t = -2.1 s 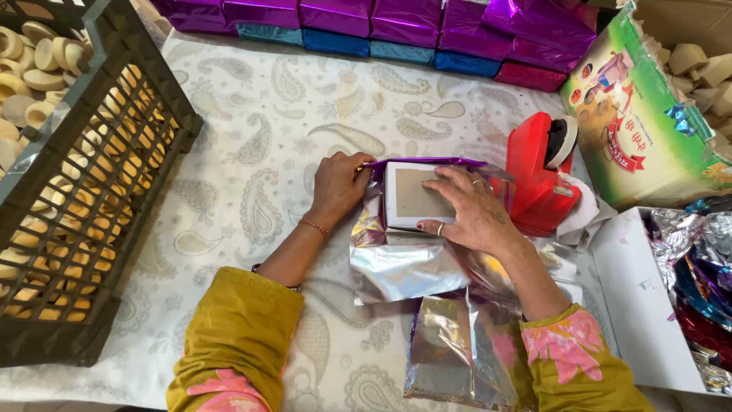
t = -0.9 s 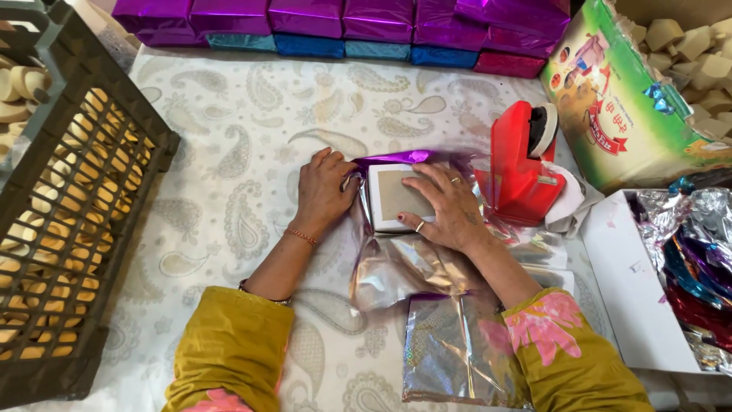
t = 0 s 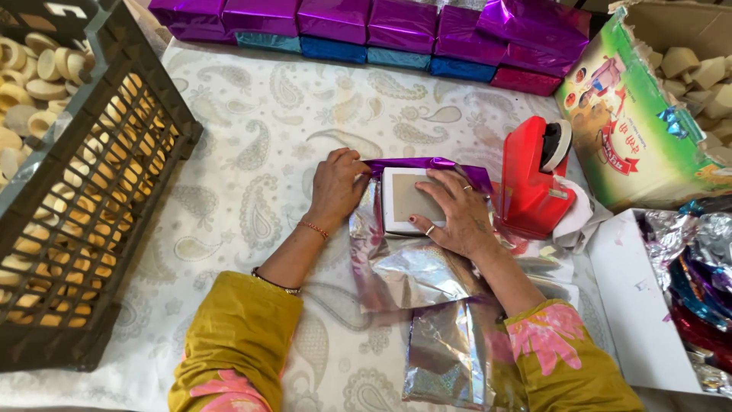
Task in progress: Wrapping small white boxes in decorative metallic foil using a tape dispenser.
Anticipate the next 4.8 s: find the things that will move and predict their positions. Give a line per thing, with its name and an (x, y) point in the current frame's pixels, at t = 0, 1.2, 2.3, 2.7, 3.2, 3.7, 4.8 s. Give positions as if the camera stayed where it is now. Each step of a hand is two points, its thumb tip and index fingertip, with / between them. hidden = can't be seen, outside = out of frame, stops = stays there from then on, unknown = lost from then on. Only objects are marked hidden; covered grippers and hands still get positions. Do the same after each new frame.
small white box: (412, 200) (411, 205) (414, 199) (432, 194) (438, 186) hidden (439, 174)
purple and silver foil sheet: (416, 246) (416, 240) (436, 240) (431, 218) (425, 201) (428, 196) (417, 186)
left hand: (366, 177)/(368, 171) (356, 145)/(352, 147) (410, 279)/(427, 259) (417, 210)/(408, 205) (408, 190)/(401, 186) (420, 240)/(414, 186) (438, 225)/(440, 216)
right hand: (412, 221)/(420, 185) (409, 223)/(418, 188) (417, 207)/(418, 181) (451, 176)/(430, 178) (432, 215)/(437, 171) (449, 194)/(448, 172) (457, 183)/(458, 173)

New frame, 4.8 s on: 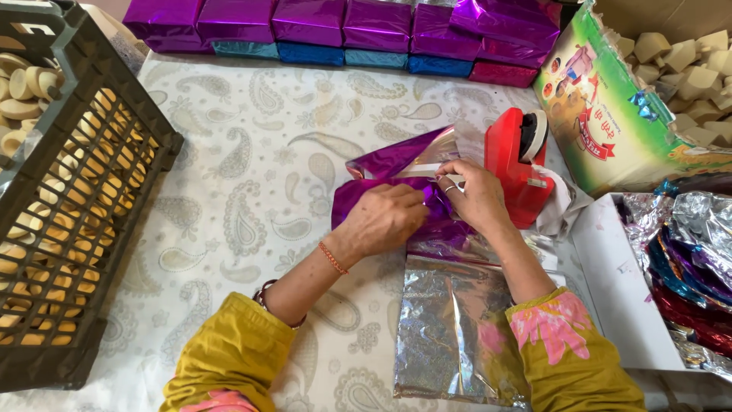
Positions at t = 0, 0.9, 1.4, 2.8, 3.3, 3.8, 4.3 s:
small white box: (421, 172) (421, 171) (421, 171) (410, 171) (405, 174) (398, 196) (399, 190)
purple and silver foil sheet: (400, 185) (411, 192) (405, 181) (405, 195) (405, 204) (415, 200) (414, 198)
left hand: (423, 223)/(424, 214) (414, 216)/(415, 189) (415, 218)/(414, 187) (396, 197)/(389, 164) (362, 171)/(367, 158) (363, 158)/(365, 158) (376, 163)/(384, 159)
right hand: (440, 180)/(440, 170) (470, 185)/(475, 184) (416, 198)/(425, 196) (417, 196)/(417, 191) (418, 199)/(419, 193) (426, 203)/(422, 192) (427, 203)/(422, 192)

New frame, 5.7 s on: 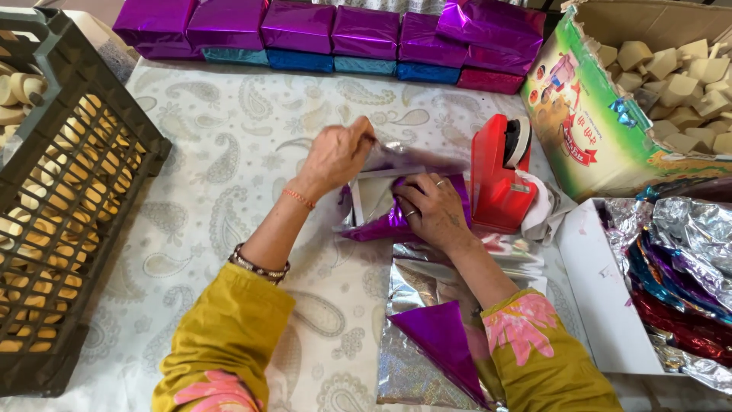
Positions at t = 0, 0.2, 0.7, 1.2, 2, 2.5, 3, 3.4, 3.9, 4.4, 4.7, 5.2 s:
small white box: (377, 192) hidden hidden hidden hidden (380, 183) (384, 175) stops
left hand: (365, 138)/(367, 132) (373, 164)/(374, 158) (403, 209)/(391, 154) (438, 271)/(448, 251) (365, 200)/(367, 180) (407, 249)/(410, 245) (390, 213)/(386, 203) (389, 215)/(387, 195) stops
right hand: (398, 201)/(397, 191) (399, 200)/(396, 189) (407, 207)/(399, 192) (406, 212)/(394, 186) (408, 206)/(391, 186) (407, 206)/(396, 187) (405, 206)/(389, 186) (403, 195)/(396, 183) (430, 174)/(428, 163) (396, 152)/(416, 150) (402, 157)/(412, 147) (405, 141)/(408, 140)

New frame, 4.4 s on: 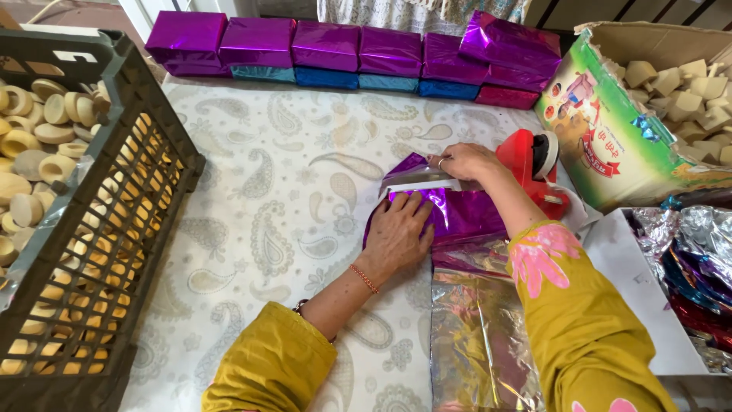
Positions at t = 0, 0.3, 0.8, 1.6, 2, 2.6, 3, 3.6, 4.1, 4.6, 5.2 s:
right hand: (427, 161)/(444, 160) (433, 166)/(439, 157) (436, 151)/(438, 150) (437, 188)/(453, 153) (440, 174)/(442, 147) (403, 168)/(399, 164) (408, 177)/(411, 158) (433, 186)/(441, 135) (448, 191)/(444, 177) (438, 189)/(440, 184) (437, 211)/(437, 202)

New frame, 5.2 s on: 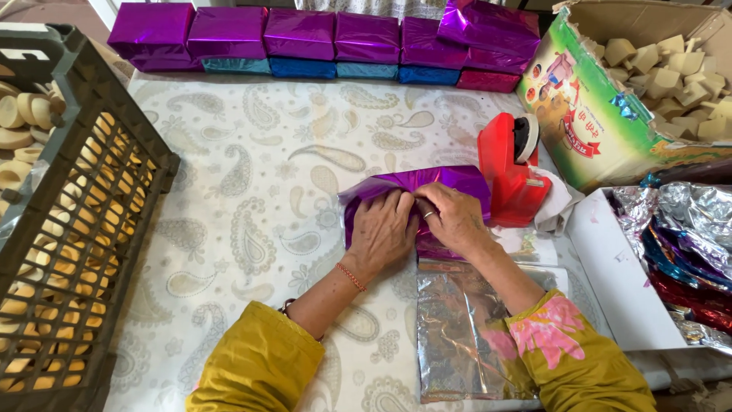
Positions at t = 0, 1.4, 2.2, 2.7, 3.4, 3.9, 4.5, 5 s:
purple and silver foil sheet: (416, 200) (416, 197) (400, 191) (392, 192) (398, 194) (393, 199) (397, 192) (394, 192)
left hand: (416, 217)/(408, 206) (416, 232)/(398, 210) (398, 221)/(384, 199) (383, 229)/(372, 211) (376, 229)/(365, 211) (321, 187)/(313, 175) (376, 233)/(372, 210) (382, 227)/(364, 213)
right hand: (418, 203)/(418, 193) (434, 231)/(423, 200) (417, 222)/(408, 200) (410, 221)/(406, 201) stops

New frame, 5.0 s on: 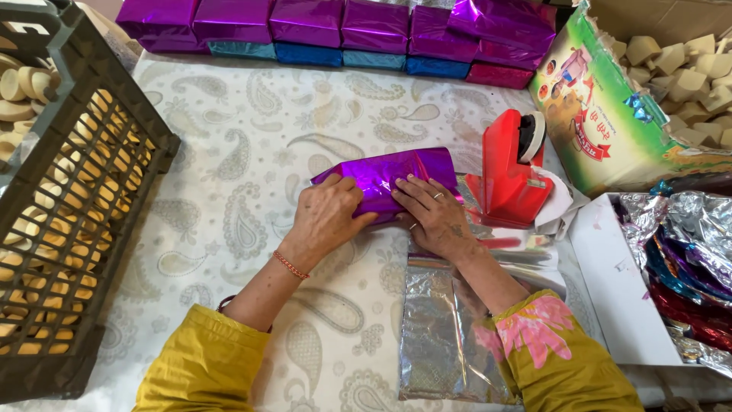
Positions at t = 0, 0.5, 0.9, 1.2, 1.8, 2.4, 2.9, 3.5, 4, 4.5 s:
left hand: (372, 219)/(355, 204) (374, 223)/(376, 198) (375, 221)/(376, 200) (382, 221)/(377, 197) (378, 201)/(371, 199) (380, 185)/(375, 185) (378, 194)/(380, 189) (381, 197)/(377, 194) (385, 226)/(386, 180) (386, 225)/(389, 197)
right hand: (400, 216)/(394, 192) (401, 219)/(394, 193) (415, 201)/(417, 185) (404, 211)/(400, 189) (402, 213)/(398, 195) (391, 227)/(380, 198) (395, 224)/(386, 199) (394, 222)/(387, 198) (418, 208)/(415, 180) (416, 198)/(420, 190)

